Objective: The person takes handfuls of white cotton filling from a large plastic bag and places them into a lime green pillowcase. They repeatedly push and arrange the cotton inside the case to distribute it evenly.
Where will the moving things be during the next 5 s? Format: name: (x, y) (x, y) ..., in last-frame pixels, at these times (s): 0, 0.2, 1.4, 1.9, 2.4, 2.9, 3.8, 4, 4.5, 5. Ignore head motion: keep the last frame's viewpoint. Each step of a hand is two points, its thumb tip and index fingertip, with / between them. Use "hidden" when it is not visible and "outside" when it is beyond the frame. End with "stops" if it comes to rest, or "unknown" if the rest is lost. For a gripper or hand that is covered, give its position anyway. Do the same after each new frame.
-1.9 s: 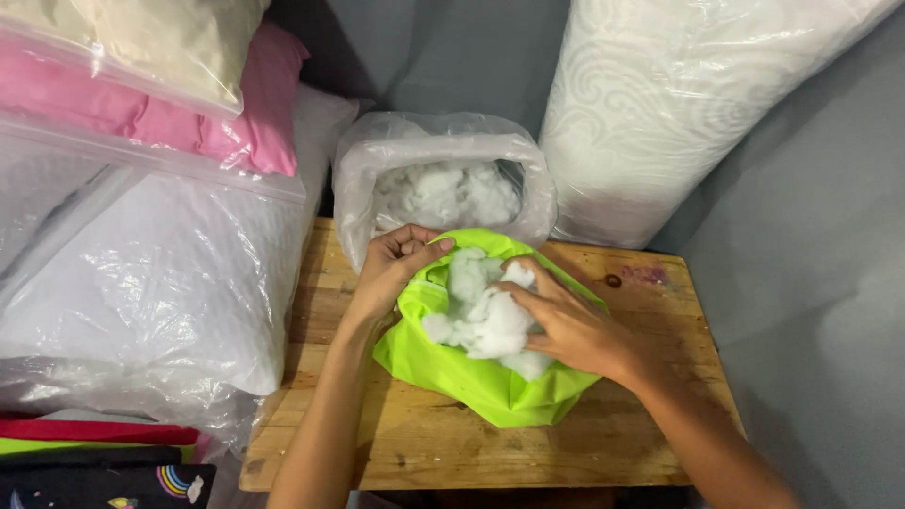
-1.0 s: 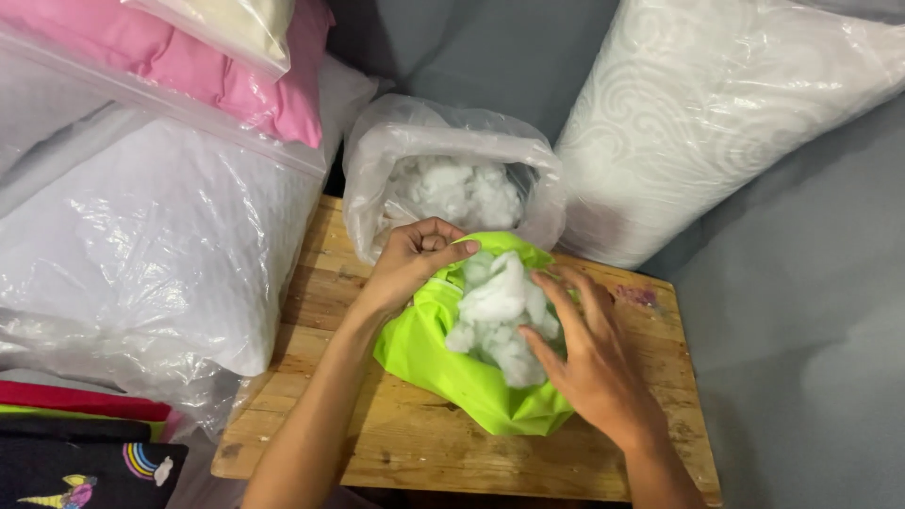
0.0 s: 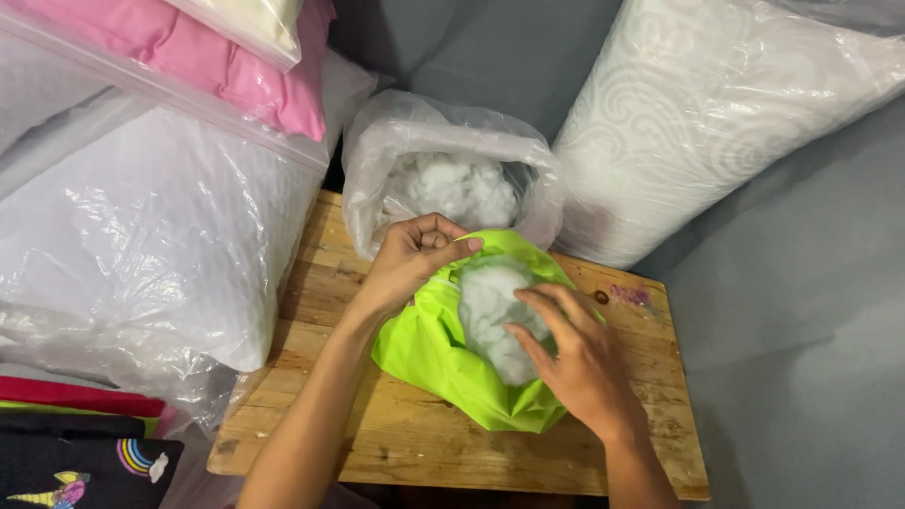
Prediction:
lime green pillowcase: (484, 334) (493, 332) (500, 333) (508, 334) (496, 332) (506, 336) (506, 336) (511, 337) (512, 327) (491, 335)
left hand: (479, 245)/(468, 239) (482, 250)/(471, 243) (473, 258)/(462, 251) (475, 275)/(468, 238) (470, 267)/(459, 239) (473, 289)/(479, 256) (470, 282)/(479, 247) (476, 284)/(482, 247) (481, 278)/(485, 243) (456, 293)/(470, 250)
right hand: (508, 325)/(508, 296) (467, 319)/(462, 297) (541, 320)/(528, 308) (526, 315)/(506, 285) (533, 331)/(537, 299) (515, 293)/(510, 281) (470, 318)/(462, 286) (485, 333)/(478, 315) (456, 332)/(436, 310) (547, 320)/(552, 313)

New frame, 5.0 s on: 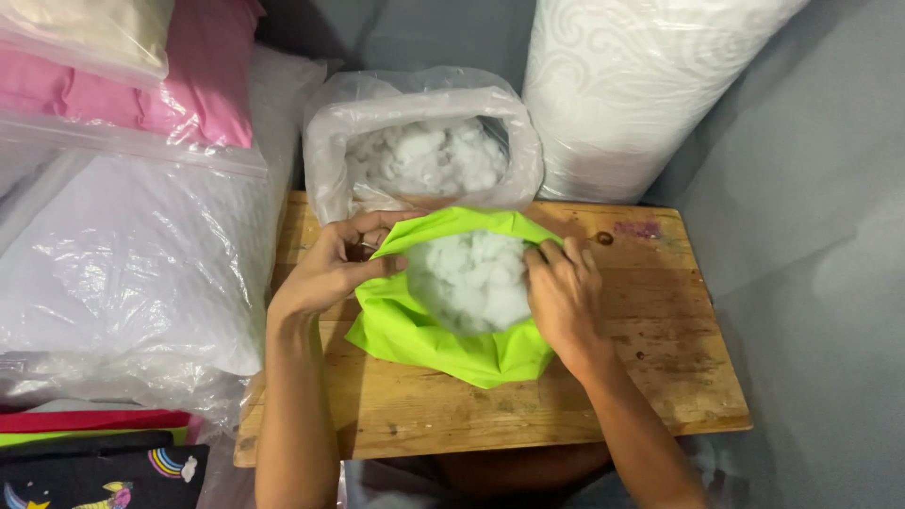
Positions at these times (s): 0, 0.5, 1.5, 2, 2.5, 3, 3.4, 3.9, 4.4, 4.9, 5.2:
lime green pillowcase: (464, 298) (466, 289) (500, 294) (506, 292) (511, 273) (503, 264) (504, 295) (488, 297) (488, 319) (488, 333) (490, 334)
left hand: (406, 264)/(417, 218) (506, 300)/(501, 259) (536, 287)/(520, 266) (538, 275)/(512, 245) (478, 242)/(444, 253) (455, 289)/(426, 276) (459, 305)/(416, 281) (429, 327)/(428, 304) (434, 358)/(428, 335) (424, 378)/(416, 356) (421, 374)/(413, 348)
right hand: (531, 272)/(532, 264) (542, 278)/(544, 252) (601, 250)/(602, 225) (626, 251)/(627, 232) (634, 253)/(658, 228) (624, 272)/(639, 249) (606, 315)/(634, 266) (547, 384)/(543, 376) (526, 342)/(503, 310) (506, 354)/(463, 344) (516, 343)/(466, 331)

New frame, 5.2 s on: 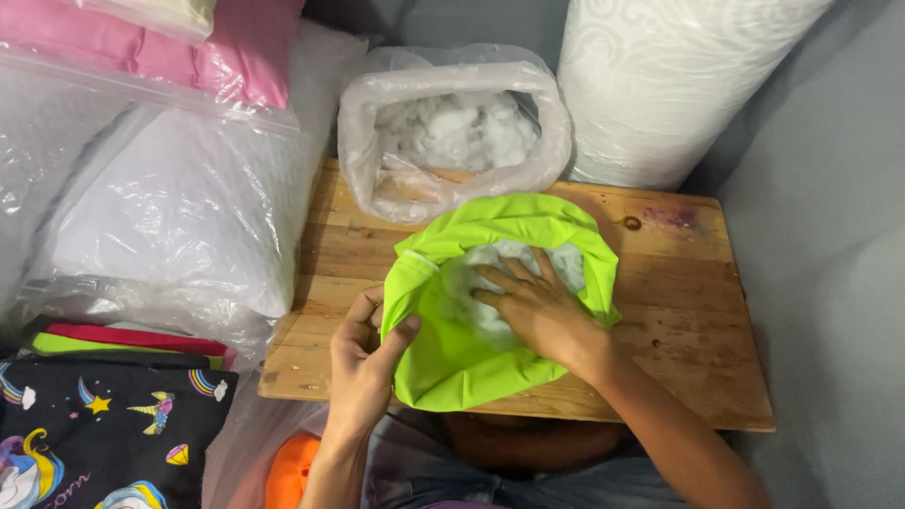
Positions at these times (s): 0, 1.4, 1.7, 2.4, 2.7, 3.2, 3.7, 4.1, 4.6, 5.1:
lime green pillowcase: (498, 303) (475, 249) (475, 262) (472, 264) (473, 268) stops
handful of white cotton filling: hidden hidden hidden hidden hidden hidden (463, 115) (435, 151) (478, 110) (467, 134)
left hand: (415, 319)/(412, 297) (458, 137)/(462, 117) (487, 227)/(424, 163) (371, 216)/(374, 240) (390, 230)/(363, 218) (380, 168)/(381, 171) (383, 181)/(378, 182) stops
right hand: (522, 313)/(474, 296) (573, 315)/(565, 291) (532, 279)/(587, 211) (558, 205)/(562, 216) (551, 193)/(558, 184) (469, 147)/(451, 121) (462, 127)/(450, 114) (429, 164)/(419, 151) (456, 107)/(464, 102) (450, 163)/(469, 120)

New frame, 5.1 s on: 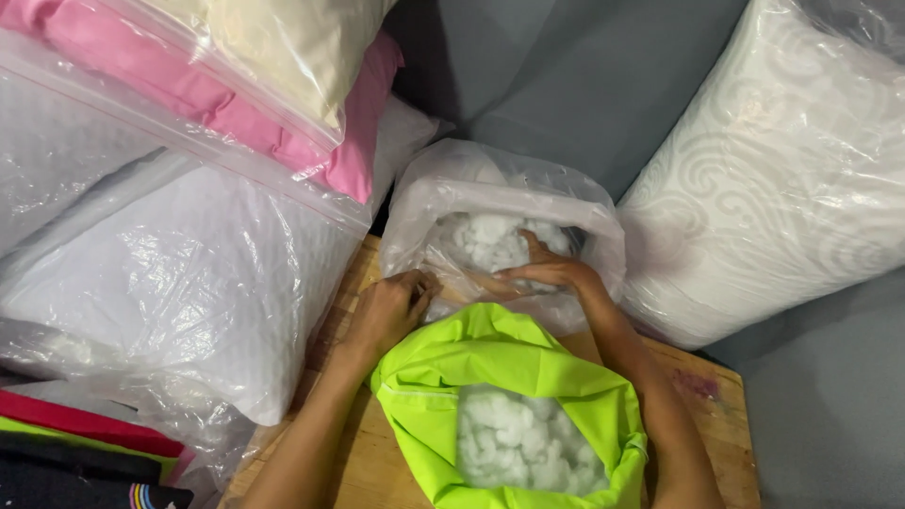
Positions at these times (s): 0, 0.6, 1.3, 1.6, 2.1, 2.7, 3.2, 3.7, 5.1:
lime green pillowcase: (509, 420) (509, 420) (509, 417) (512, 403) (508, 395) (509, 396) (501, 392) (500, 420) (508, 416)
handful of white cotton filling: (520, 252) (557, 244) (571, 380) (499, 409) hidden hidden hidden hidden hidden
left hand: (433, 292)/(429, 287) (433, 292)/(428, 288) (466, 368)/(460, 347) (469, 326)/(465, 321) (466, 325)/(458, 318) (465, 322)/(458, 317) (457, 331)/(445, 325) (451, 359)/(442, 339) (451, 356)/(444, 339)
right hand: (499, 279)/(522, 234) (547, 255)/(546, 232) (566, 423)/(591, 355) (513, 432)/(506, 381) (550, 414)/(535, 367) (533, 395)/(498, 370) (597, 294)/(587, 291) (513, 251)/(514, 215) (526, 267)/(520, 254)

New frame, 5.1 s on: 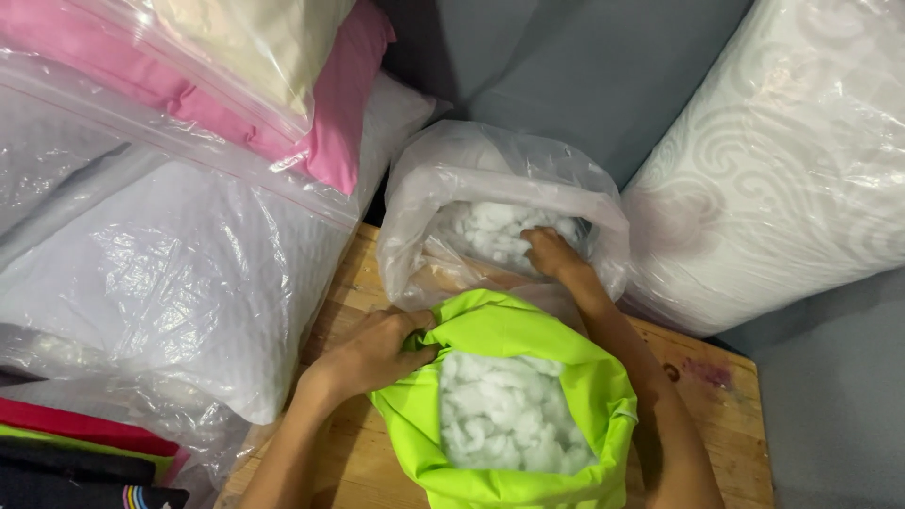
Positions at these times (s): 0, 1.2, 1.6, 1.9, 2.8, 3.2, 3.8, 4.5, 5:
lime green pillowcase: (505, 407) (505, 408) (506, 406) (505, 406) (500, 401) (492, 405) (480, 401) (497, 429) (499, 418)
handful of white cotton filling: (518, 243) (509, 248) (543, 213) (514, 234) (499, 387) (481, 390) (469, 380) (490, 391) (490, 409)
left hand: (439, 351)/(434, 332) (441, 348)/(431, 330) (442, 348)/(430, 330) (442, 346)/(430, 325) (421, 282)/(418, 290) (429, 293)/(425, 299) (411, 287)/(404, 282) (465, 359)/(466, 330) (453, 367)/(442, 344)
right hand: (525, 252)/(519, 238) (520, 273)/(516, 242) (539, 207)/(561, 198) (523, 240)/(528, 229) (550, 419)/(553, 388) (502, 432)/(487, 394) (463, 408)/(470, 344) (496, 357)/(505, 324) (519, 411)/(517, 399)

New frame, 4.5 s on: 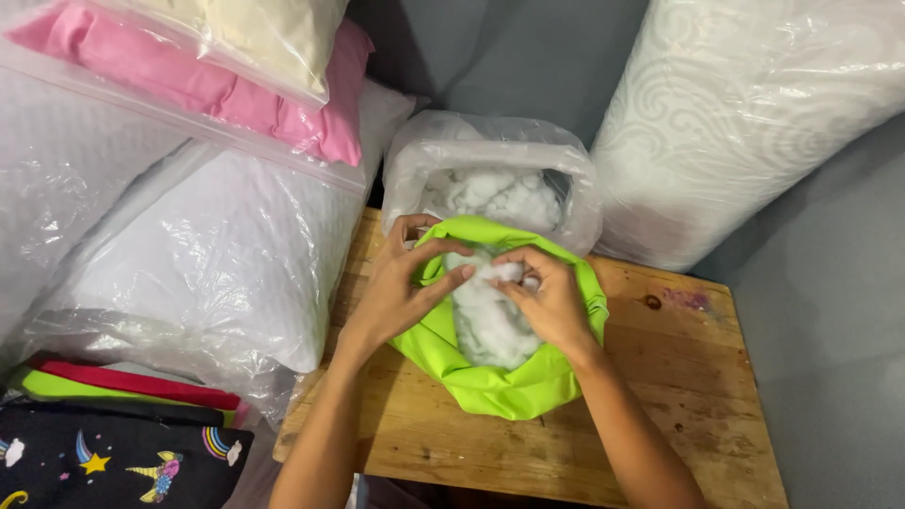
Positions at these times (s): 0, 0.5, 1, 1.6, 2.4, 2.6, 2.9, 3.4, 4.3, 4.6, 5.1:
lime green pillowcase: (498, 320) (501, 321) (501, 320) (492, 315) (485, 314) (486, 315) (490, 317) (512, 313) (541, 350) stops
left hand: (466, 269)/(464, 248) (459, 289)/(448, 270) (459, 283)/(431, 232) (433, 252)/(423, 254) (422, 241)/(411, 238) (425, 243)/(413, 242) (425, 242)/(414, 241) (410, 229)/(405, 230) (519, 358)/(525, 353) (472, 347)/(466, 349) (506, 338)/(502, 316)
right hand: (494, 284)/(497, 256) (516, 315)/(513, 304) (512, 321)/(516, 294) (453, 304)/(440, 292) (558, 296)/(557, 288) (546, 287)/(546, 276) (545, 302)/(538, 296) (621, 287)/(630, 270) (662, 314)/(665, 299) (671, 323)/(670, 311) (666, 320)/(664, 310)

